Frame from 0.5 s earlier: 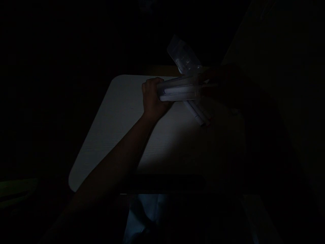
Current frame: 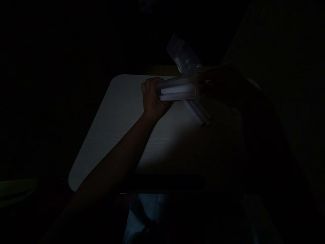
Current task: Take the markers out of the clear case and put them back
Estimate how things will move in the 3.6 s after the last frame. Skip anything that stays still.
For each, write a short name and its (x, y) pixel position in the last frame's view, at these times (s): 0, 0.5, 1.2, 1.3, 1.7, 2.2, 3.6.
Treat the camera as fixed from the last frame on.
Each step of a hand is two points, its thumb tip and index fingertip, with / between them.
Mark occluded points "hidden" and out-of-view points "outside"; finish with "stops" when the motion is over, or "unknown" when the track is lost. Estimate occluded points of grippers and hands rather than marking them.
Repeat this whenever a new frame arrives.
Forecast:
right hand: (197, 88)/(189, 85) (209, 85)/(198, 80) (199, 88)/(192, 89) (198, 87)/(196, 93) (196, 87)/(191, 93) (198, 86)/(190, 88) (195, 85)/(196, 94)

